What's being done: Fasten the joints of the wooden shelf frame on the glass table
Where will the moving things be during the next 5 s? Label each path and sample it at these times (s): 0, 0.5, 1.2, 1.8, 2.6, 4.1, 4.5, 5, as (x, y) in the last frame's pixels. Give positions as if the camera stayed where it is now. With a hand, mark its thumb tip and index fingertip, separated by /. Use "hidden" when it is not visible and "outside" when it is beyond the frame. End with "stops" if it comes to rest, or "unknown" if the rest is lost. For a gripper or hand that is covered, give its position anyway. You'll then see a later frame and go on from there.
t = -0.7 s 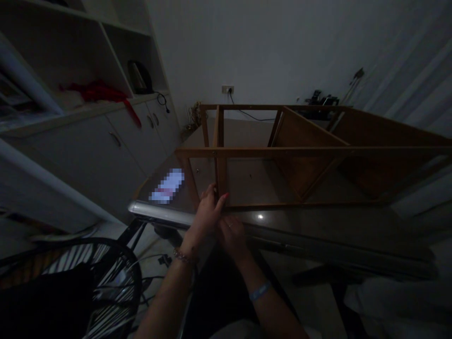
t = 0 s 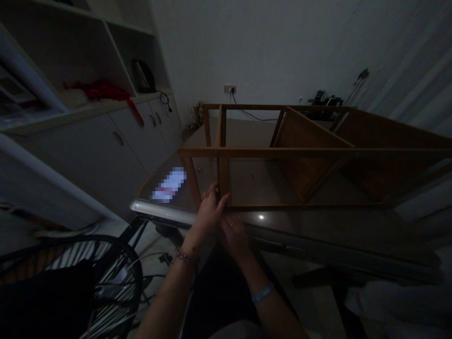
left hand: (227, 194)/(220, 185) (227, 195)/(220, 186) (220, 207)/(221, 198) (205, 206)/(200, 201) (204, 207)/(201, 204) (205, 207)/(198, 200) (226, 177)/(225, 155) (231, 173)/(229, 145)

